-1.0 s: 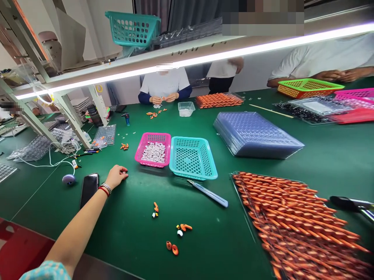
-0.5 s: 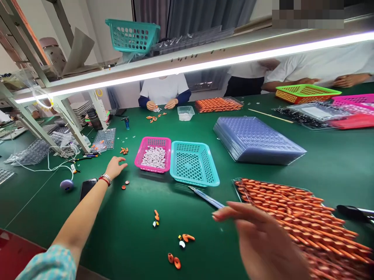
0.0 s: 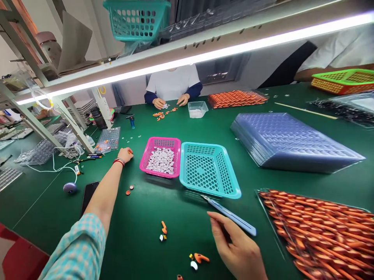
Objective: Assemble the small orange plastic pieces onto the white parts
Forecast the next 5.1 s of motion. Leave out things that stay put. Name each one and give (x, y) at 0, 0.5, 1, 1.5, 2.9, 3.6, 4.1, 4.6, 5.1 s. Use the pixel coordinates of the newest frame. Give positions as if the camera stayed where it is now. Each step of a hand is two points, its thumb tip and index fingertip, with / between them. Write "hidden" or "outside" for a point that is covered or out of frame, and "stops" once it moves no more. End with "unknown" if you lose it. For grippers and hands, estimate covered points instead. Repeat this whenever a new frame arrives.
orange earbud stem with white part: (131, 173) (138, 207) (143, 239) (144, 248) (131, 233) stops
orange earbud stem with yellow and black part: hidden hidden hidden (151, 243) outside stops
orange earbud body: hidden hidden hidden hidden hidden (170, 241) (179, 246) (184, 275) (183, 273)
small orange cap with silvery center: (131, 187) (131, 187) (131, 187) (131, 187) (131, 187) (131, 187) (144, 213) (169, 264) (170, 269)
left hand: (134, 153)/(132, 152) (140, 211)/(144, 209) (138, 245)/(143, 236) (140, 243)/(146, 247) (160, 257)/(159, 263) (142, 209)/(141, 211) (136, 192)/(137, 192) (167, 268)/(169, 247) (166, 271)/(171, 251)
right hand: (212, 222)/(206, 215) (206, 228)/(200, 227) (154, 247)/(148, 244) (158, 254)/(154, 256) (170, 268)/(167, 263) (165, 238)/(164, 242) (171, 242)/(171, 249) (174, 267)/outside (176, 264)/outside

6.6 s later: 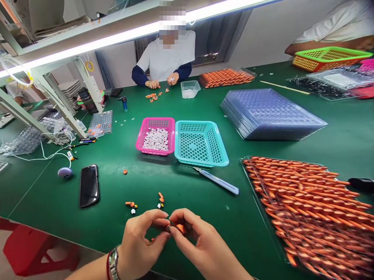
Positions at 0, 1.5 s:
orange earbud body: (178, 229) (189, 248)
small orange cap with silvery center: (169, 228) (192, 246)
left hand: (166, 231)/(168, 218) (189, 248)/(188, 245)
right hand: (169, 225)/(170, 230) (189, 258)/(187, 243)

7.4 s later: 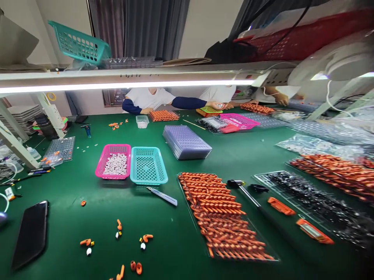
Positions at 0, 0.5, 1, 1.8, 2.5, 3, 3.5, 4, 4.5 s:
orange earbud stem with white speaker: (146, 240) (146, 240) (146, 240) (147, 260) (160, 260) (153, 270) (152, 270) (149, 270) (147, 275)

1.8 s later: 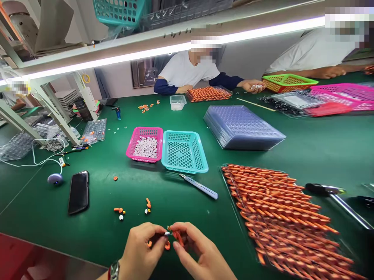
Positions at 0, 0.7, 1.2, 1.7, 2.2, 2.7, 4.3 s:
orange earbud stem with white speaker: (175, 236) (190, 239) (182, 246) (182, 246) (178, 245) (177, 248) (169, 246)
left hand: (165, 237)/(170, 239) (167, 246)/(170, 242) (166, 238)/(167, 230) (171, 249)/(164, 231) (173, 248)/(170, 236) (171, 247)/(173, 241) (174, 254)/(170, 241)
right hand: (172, 240)/(168, 233) (183, 233)/(184, 241) (176, 240)/(177, 252) (174, 239)/(176, 252) (171, 238)/(173, 250) (169, 241)/(172, 253) unknown

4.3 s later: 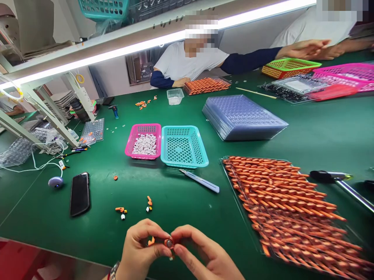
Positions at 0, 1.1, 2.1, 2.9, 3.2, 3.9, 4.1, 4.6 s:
orange earbud stem with white speaker: (170, 244) (180, 258) (178, 258) (180, 261) (182, 256) (174, 249) stops
left hand: (175, 253)/(170, 240) (175, 261)/(181, 258) (173, 260)/(176, 261) (178, 262)/(170, 254) (180, 269)/(170, 251) (170, 249)/(171, 249) (170, 250)/(171, 251) (165, 250)/(169, 251)

